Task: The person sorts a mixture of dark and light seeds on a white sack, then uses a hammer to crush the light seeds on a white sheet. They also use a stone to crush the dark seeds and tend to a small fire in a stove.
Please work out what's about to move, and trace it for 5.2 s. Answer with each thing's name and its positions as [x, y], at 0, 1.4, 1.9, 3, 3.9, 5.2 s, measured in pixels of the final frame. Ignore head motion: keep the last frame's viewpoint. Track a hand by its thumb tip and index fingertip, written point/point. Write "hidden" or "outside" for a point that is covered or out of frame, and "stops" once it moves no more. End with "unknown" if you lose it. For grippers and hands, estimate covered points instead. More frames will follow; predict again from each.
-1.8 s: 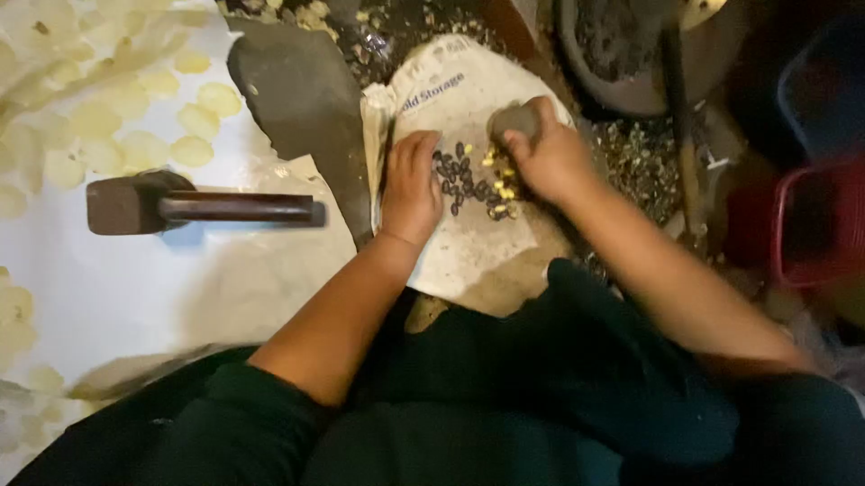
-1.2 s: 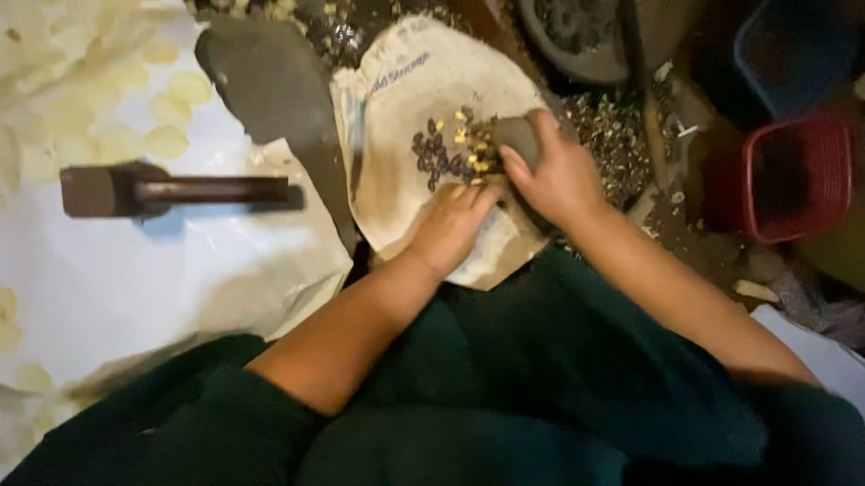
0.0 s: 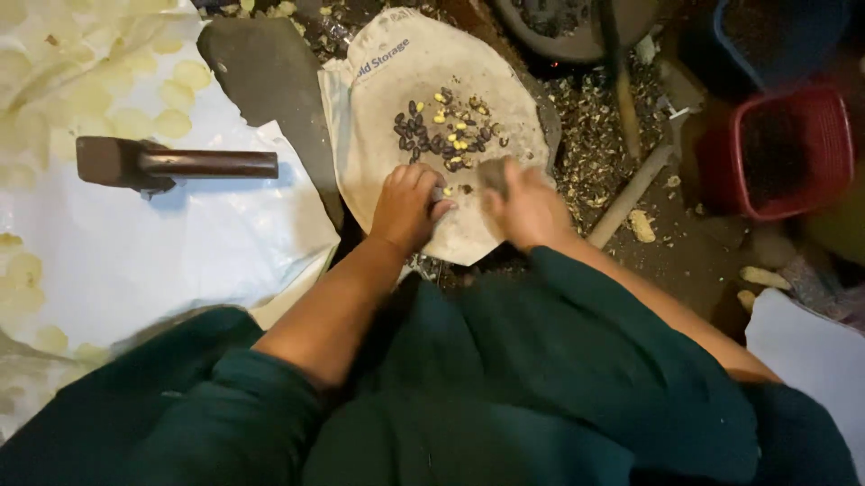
round grey stone: [496, 177] [522, 186] stops
handful of pale yellow kernels: [457, 135] [457, 135] hidden [420, 171] [382, 153] hidden
left hand: [451, 207]/[440, 187] [424, 165]/[444, 183] [460, 135]/[466, 142] [419, 141]/[436, 151] [374, 131]/[389, 126] [443, 131]/[467, 138]
right hand: [485, 197]/[505, 162] [490, 119]/[492, 116] [496, 139]/[496, 133] [462, 126]/[460, 118] [441, 112]/[435, 106] [459, 122]/[440, 139]

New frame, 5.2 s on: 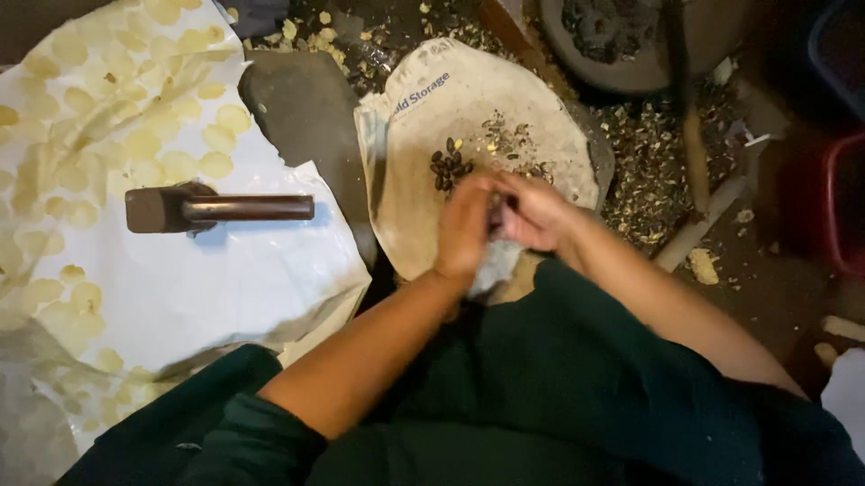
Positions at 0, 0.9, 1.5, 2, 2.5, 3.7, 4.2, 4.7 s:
metal hammer with dark brown handle: [203, 208] [203, 208] [203, 208] [203, 208] [203, 208] [272, 214] [132, 152] [149, 190]
handful of pale yellow kernels: hidden hidden [437, 193] [456, 202] [461, 200] [112, 236] [103, 247] [94, 258]
left hand: [478, 185]/[503, 191] [488, 178]/[481, 149] [431, 165]/[453, 156] [448, 175]/[468, 170] [462, 156]/[478, 159] [135, 230]/[131, 226] [193, 239]/[171, 232] [128, 250]/[111, 243]
right hand: [496, 169]/[475, 185] [506, 156]/[495, 152] [543, 121]/[543, 110] [536, 141]/[536, 134] [517, 242]/[523, 231] [277, 242]/[290, 204] [145, 191]/[163, 193] [149, 223]/[178, 200]

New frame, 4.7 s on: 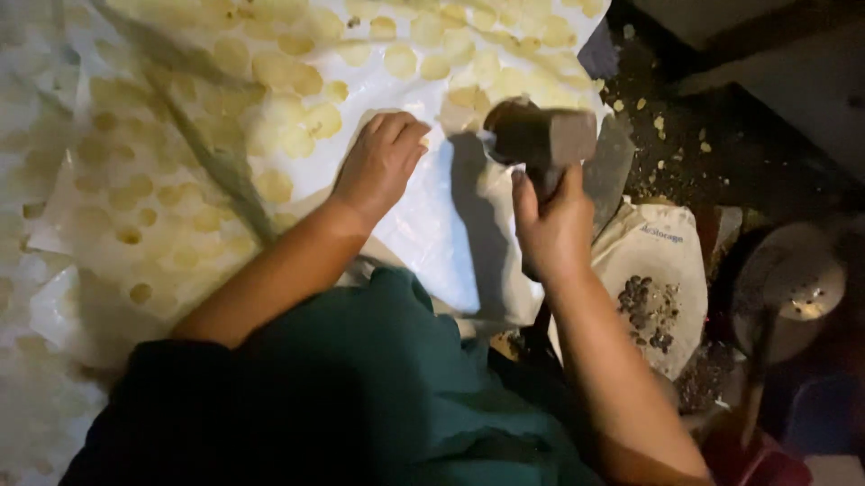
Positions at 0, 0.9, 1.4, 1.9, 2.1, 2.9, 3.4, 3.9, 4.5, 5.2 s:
metal hammer with dark brown handle: [543, 158] [476, 158] [476, 127] [559, 75] [465, 120] [487, 95] [588, 21] [461, 67] [570, 94] [439, 145]
handful of pale yellow kernels: [423, 140] [401, 134] [388, 130] hidden hidden hidden [416, 100] [414, 120] [412, 144] [364, 131]
left hand: [426, 147]/[428, 134] [407, 137]/[397, 133] [387, 135]/[389, 123] [432, 118]/[430, 114] [404, 105]/[401, 109] [391, 132]/[393, 117] [409, 104]/[413, 55] [381, 143]/[381, 128] [412, 148]/[403, 145] [370, 135]/[364, 126]
right hand: [515, 176]/[545, 180] [457, 174]/[486, 162] [458, 142]/[488, 137] [531, 99]/[550, 102] [448, 142]/[463, 147] [468, 121]/[503, 99] [539, 41]/[563, 25] [450, 99]/[476, 79] [473, 148]/[493, 139] [430, 170]/[458, 157]

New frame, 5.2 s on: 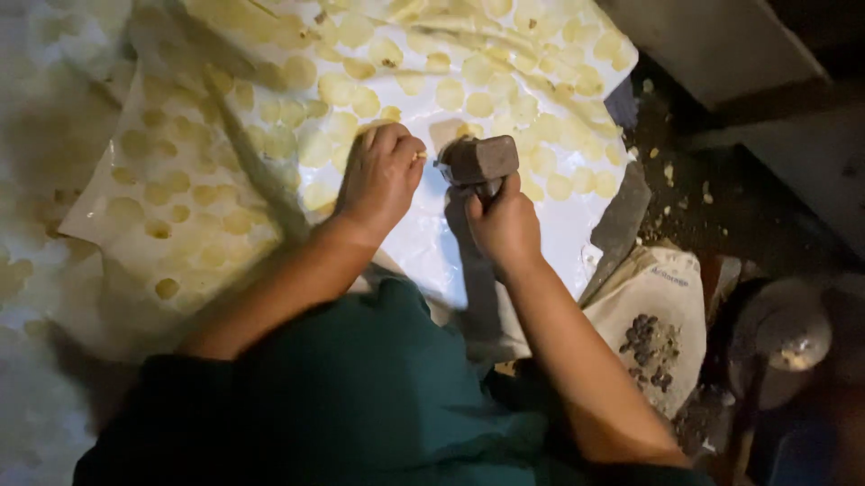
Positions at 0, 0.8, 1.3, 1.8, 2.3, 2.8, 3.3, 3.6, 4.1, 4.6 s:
metal hammer with dark brown handle: [484, 174] [474, 155] [456, 134] [456, 137] [450, 98] [433, 108] [587, 62] [437, 158] [438, 147] [432, 150]
handful of pale yellow kernels: [419, 155] hidden hidden hidden hidden hidden [418, 142] [398, 150] [365, 164] hidden
left hand: [423, 159]/[421, 151] [410, 147]/[420, 130] [397, 163]/[388, 124] [395, 156]/[400, 139] [391, 127]/[384, 112] [372, 177]/[374, 162] [409, 154]/[419, 133] [368, 162]/[367, 151] [367, 168]/[364, 161] [369, 155]/[366, 143]
right hand: [473, 197]/[501, 187] [467, 181]/[488, 174] [450, 165]/[475, 151] [450, 167]/[475, 150] [438, 125]/[452, 144] [431, 140]/[455, 127] [537, 84]/[550, 157] [434, 189]/[458, 175] [434, 177]/[458, 164] [426, 183]/[449, 186]

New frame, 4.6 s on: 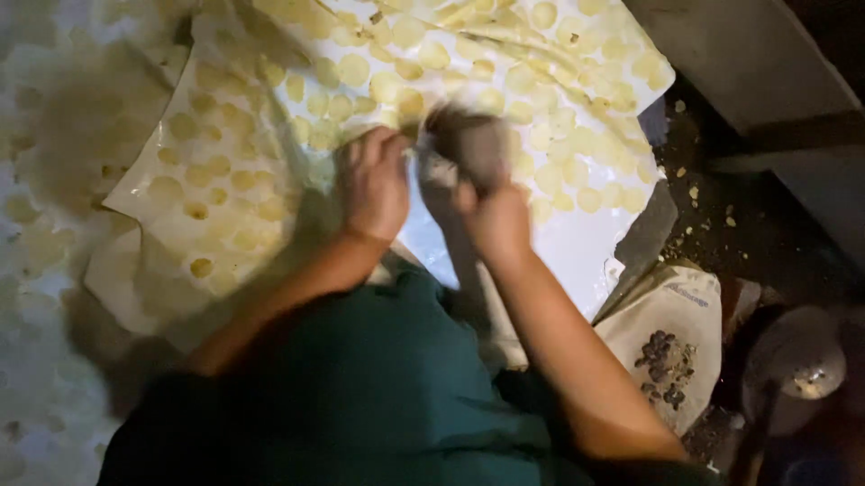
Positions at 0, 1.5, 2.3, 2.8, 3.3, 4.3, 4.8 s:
metal hammer with dark brown handle: [472, 155] [450, 144] [546, 269] [573, 274] stops
long-handled perforated metal ladle: [766, 412] [766, 412] [766, 412] [766, 412] [782, 422] [803, 467] [832, 470]
left hand: [409, 156]/[408, 145] [309, 155]/[299, 119] [542, 173]/[559, 125] [503, 188]/[532, 123] [522, 439]/[630, 395] [476, 407]/[527, 357] [483, 409]/[525, 355]
right hand: [462, 187]/[483, 192] [440, 184]/[470, 172] [526, 288]/[547, 276] [663, 361]/[681, 358] [753, 454]/[750, 448] outside outside

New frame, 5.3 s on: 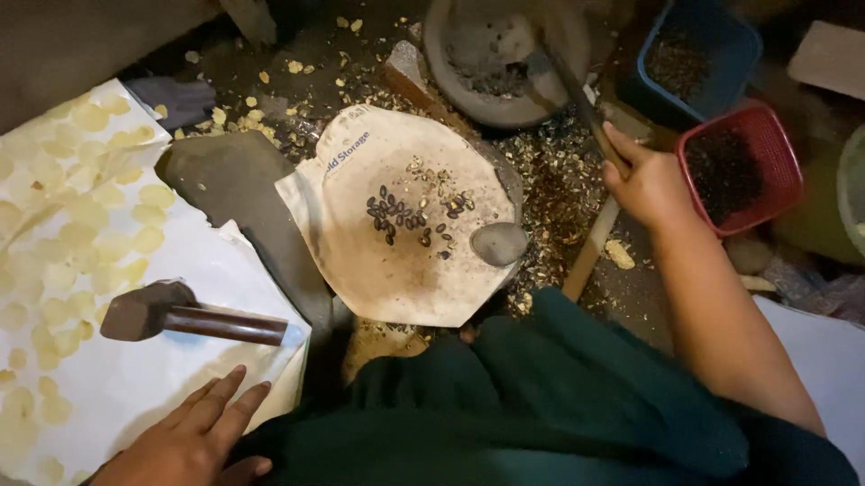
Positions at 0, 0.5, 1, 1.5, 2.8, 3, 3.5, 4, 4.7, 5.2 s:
round grey stone: [499, 243] [499, 243] [499, 243] [489, 240] [467, 194] [475, 192] [484, 189] [479, 194] [458, 199] [474, 235]
long-handled perforated metal ladle: [574, 94] [555, 90] [546, 123] stops
left hand: [262, 468]/[260, 385] [264, 485]/[261, 400] [331, 321]/[334, 302] [439, 249]/[441, 214] [441, 226]/[436, 233] [443, 226]/[437, 217] [418, 225]/[412, 211] [413, 223]/[407, 212] [415, 245]/[389, 198] [423, 254]/[388, 194]
right hand: [606, 167]/[605, 126] [587, 148]/[585, 119] [451, 211]/[439, 199] [485, 269]/[489, 220] [458, 207]/[470, 174] [460, 207]/[471, 177] [470, 203]/[479, 176] [461, 212]/[476, 182] [449, 213]/[460, 185] [464, 238]/[478, 221]

